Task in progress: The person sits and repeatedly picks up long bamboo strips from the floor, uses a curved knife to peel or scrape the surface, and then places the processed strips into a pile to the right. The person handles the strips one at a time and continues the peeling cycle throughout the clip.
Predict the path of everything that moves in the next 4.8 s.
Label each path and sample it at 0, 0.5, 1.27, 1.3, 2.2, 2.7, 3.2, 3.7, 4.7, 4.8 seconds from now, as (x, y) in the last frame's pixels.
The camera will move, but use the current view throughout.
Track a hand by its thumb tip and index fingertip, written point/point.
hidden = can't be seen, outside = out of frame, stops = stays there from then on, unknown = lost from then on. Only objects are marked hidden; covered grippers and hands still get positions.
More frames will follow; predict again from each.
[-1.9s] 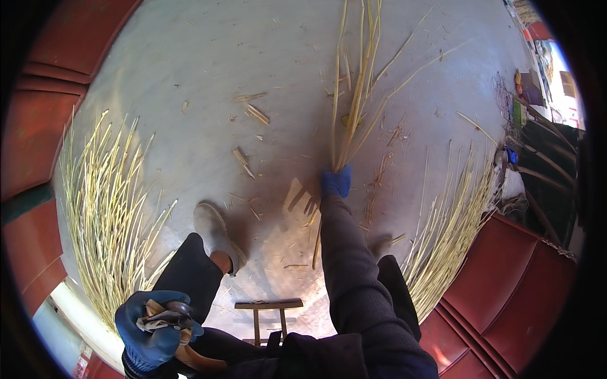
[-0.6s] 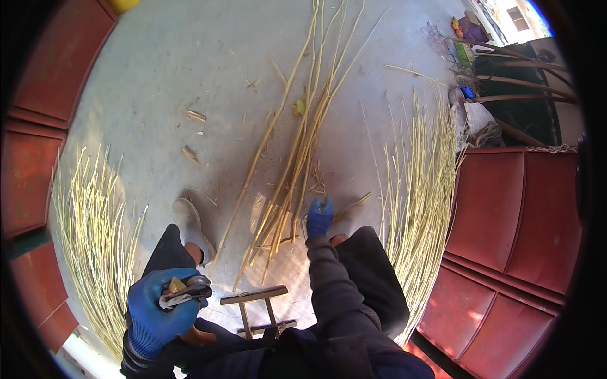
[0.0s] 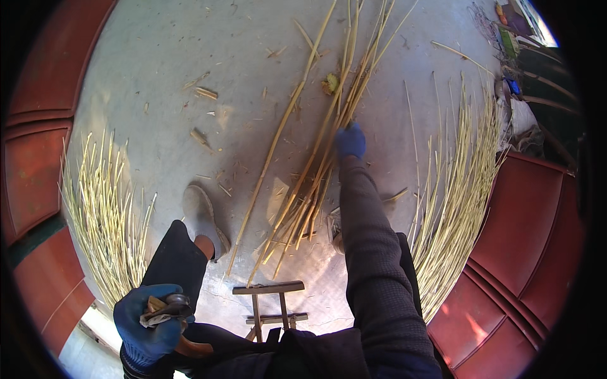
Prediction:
curved wooden-handled peeling knife: (175, 328) (181, 339) (173, 326) (173, 325) (191, 345) outside outside outside (110, 360) (96, 323)
long bamboo strip: hidden (358, 165) (423, 237) (435, 248) outside outside outside outside outside outside
left hand: (172, 319)/(169, 292) (180, 324)/(177, 302) (172, 316)/(167, 292) (172, 316)/(168, 292) (210, 347)/(200, 326) outside outside outside unknown
right hand: (339, 127)/(347, 125) (357, 154)/(353, 154) (416, 237)/(410, 220) (437, 246)/(430, 226) outside unknown

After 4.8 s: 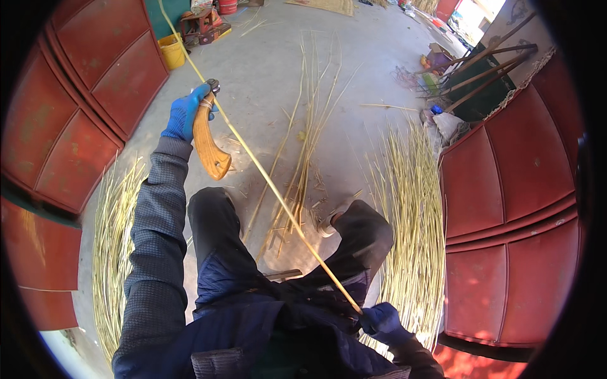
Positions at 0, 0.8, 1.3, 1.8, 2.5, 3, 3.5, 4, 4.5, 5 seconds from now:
curved wooden-handled peeling knife: (204, 135) (231, 148) (195, 122) (133, 108) (204, 143) (230, 180) (238, 170) (230, 166) (232, 173) (234, 196)
long bamboo strip: (254, 159) (265, 147) (285, 201) (442, 298) hidden hidden hidden hidden hidden hidden
long bamboo strip: hidden hidden hidden hidden hidden hidden hidden (309, 181) (313, 158) (313, 144)
left hand: (212, 100)/(214, 87) (237, 117)/(239, 108) (188, 83)/(194, 84) (134, 84)/(142, 82) (220, 124)/(227, 120) (253, 147)/(254, 157) (249, 139)/(252, 152) (225, 152)/(227, 167) (241, 152)/(243, 159) (255, 163)/(254, 172)
right hand: (361, 314)/(362, 311) (351, 283)/(354, 272) (407, 350)/(414, 346) (424, 375)/(424, 376) (410, 362)/(410, 363) (396, 293)/(399, 294) (338, 192)/(341, 193) (300, 191)/(306, 191) (308, 188)/(305, 188) (308, 177)/(299, 182)

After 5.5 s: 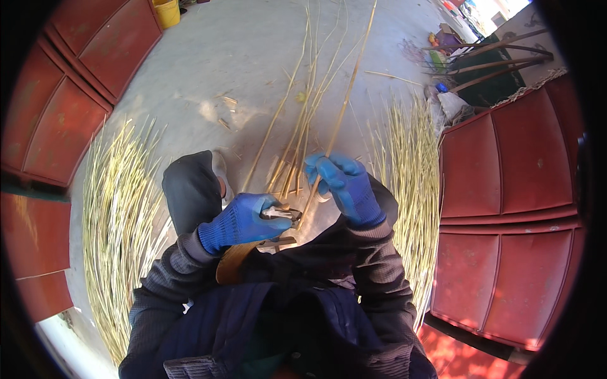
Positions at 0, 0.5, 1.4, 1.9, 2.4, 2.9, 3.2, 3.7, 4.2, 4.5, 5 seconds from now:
curved wooden-handled peeling knife: (254, 233) (251, 249) (246, 243) (239, 243) (245, 221) (273, 210) (274, 216) (212, 124) (278, 186) (277, 197) (277, 195)
long bamboo strip: (339, 121) (337, 138) (308, 148) (302, 146) (286, 133) (304, 133) (300, 135) (274, 175) (298, 134) (295, 144) (302, 171)
left hand: (283, 227)/(276, 214) (281, 245)/(270, 235) (272, 234)/(262, 223) (265, 233)/(258, 222) (275, 189)/(267, 189) (307, 168)/(303, 179) (297, 179)/(296, 172) (222, 91)/(224, 78) (297, 140)/(292, 149) (301, 156)/(294, 166) (292, 150)/(289, 156)
right hand: (324, 160)/(309, 162) (317, 168)/(306, 166) (278, 202)/(280, 205) (275, 198)/(266, 200) (268, 221)/(272, 210) (308, 210)/(312, 208) (305, 218)/(310, 213) (356, 314)/(359, 310) (309, 182)/(308, 172) (307, 189)/(308, 183) (314, 213)/(315, 203)

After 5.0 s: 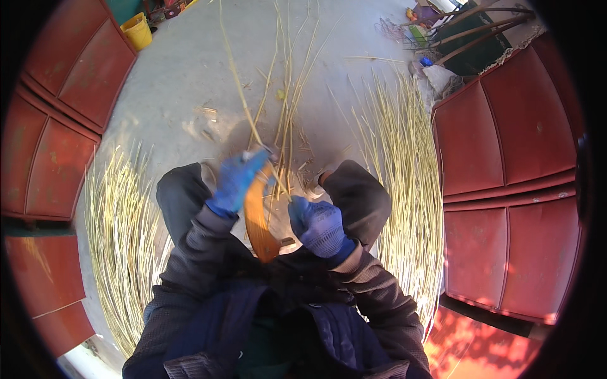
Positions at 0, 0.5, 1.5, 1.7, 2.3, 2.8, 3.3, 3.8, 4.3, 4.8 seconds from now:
curved wooden-handled peeling knife: (254, 203) (109, 135) (142, 136) (179, 151) (216, 154) (223, 170) (228, 152) (197, 128) (198, 101) (202, 105)
long bamboo strip: (275, 175) (239, 200) (418, 237) (414, 229) (406, 270) hidden hidden hidden hidden hidden
left hand: (261, 155)/(262, 161) (97, 100)/(104, 99) (139, 101)/(148, 100) (189, 105)/(196, 110) (244, 119)/(244, 120) (250, 132)/(247, 143) (241, 115)/(243, 128) (195, 118)/(197, 125) (199, 94)/(198, 108) (202, 101)/(204, 108)
right hand: (294, 217)/(294, 206) (402, 308)/(401, 303) (419, 306)/(418, 308) (408, 306)/(408, 311) (397, 321)/(393, 322) (389, 351)/(390, 352) (381, 159)/(385, 157) (285, 102)/(288, 92) (289, 97)/(291, 90) (285, 94)/(287, 87)

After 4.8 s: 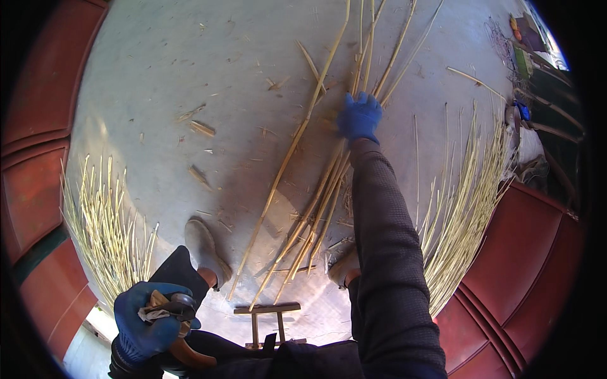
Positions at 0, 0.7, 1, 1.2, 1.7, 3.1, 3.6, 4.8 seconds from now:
curved wooden-handled peeling knife: (175, 334) (179, 334) (175, 320) (174, 320) (178, 327) outside outside outside
long bamboo strip: hidden hidden hidden (365, 127) (368, 129) outside outside outside
left hand: (170, 317)/(176, 294) (173, 320)/(180, 294) (170, 305)/(177, 281) (170, 303)/(176, 281) (174, 311)/(182, 289) outside stops
right hand: (344, 110)/(350, 96) (353, 111)/(369, 100) (355, 99)/(366, 98) (356, 96)/(366, 98) (366, 107)/(371, 111) outside outside outside

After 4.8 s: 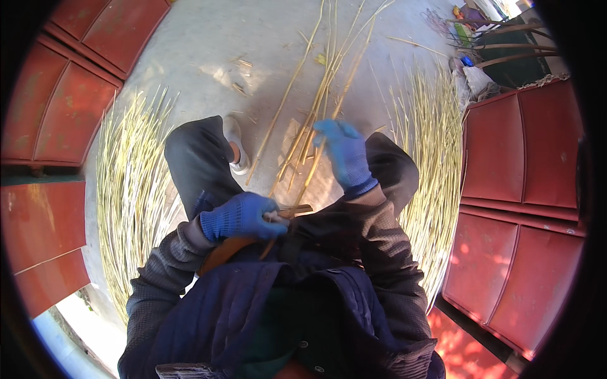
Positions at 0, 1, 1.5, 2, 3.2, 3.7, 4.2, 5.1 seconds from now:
curved wooden-handled peeling knife: (250, 233) (278, 100) (292, 112) (308, 164) (222, 82) (255, 96) (264, 115) (250, 102)
long bamboo strip: (328, 131) (316, 112) (332, 129) (338, 133) (435, 223) hidden hidden hidden
left hand: (283, 231)/(269, 222) (295, 59)/(298, 57) (316, 73)/(313, 76) (334, 121)/(330, 129) (240, 36)/(248, 46) (289, 64)/(287, 74) (293, 78)/(288, 91) (257, 98)/(257, 100)
right hand: (332, 121)/(322, 124) (344, 205)/(348, 192) (391, 246)/(396, 227) (340, 150)/(344, 146) (418, 293)/(416, 297) (389, 348)/(388, 349) (418, 242)/(425, 238) (315, 141)/(323, 144)

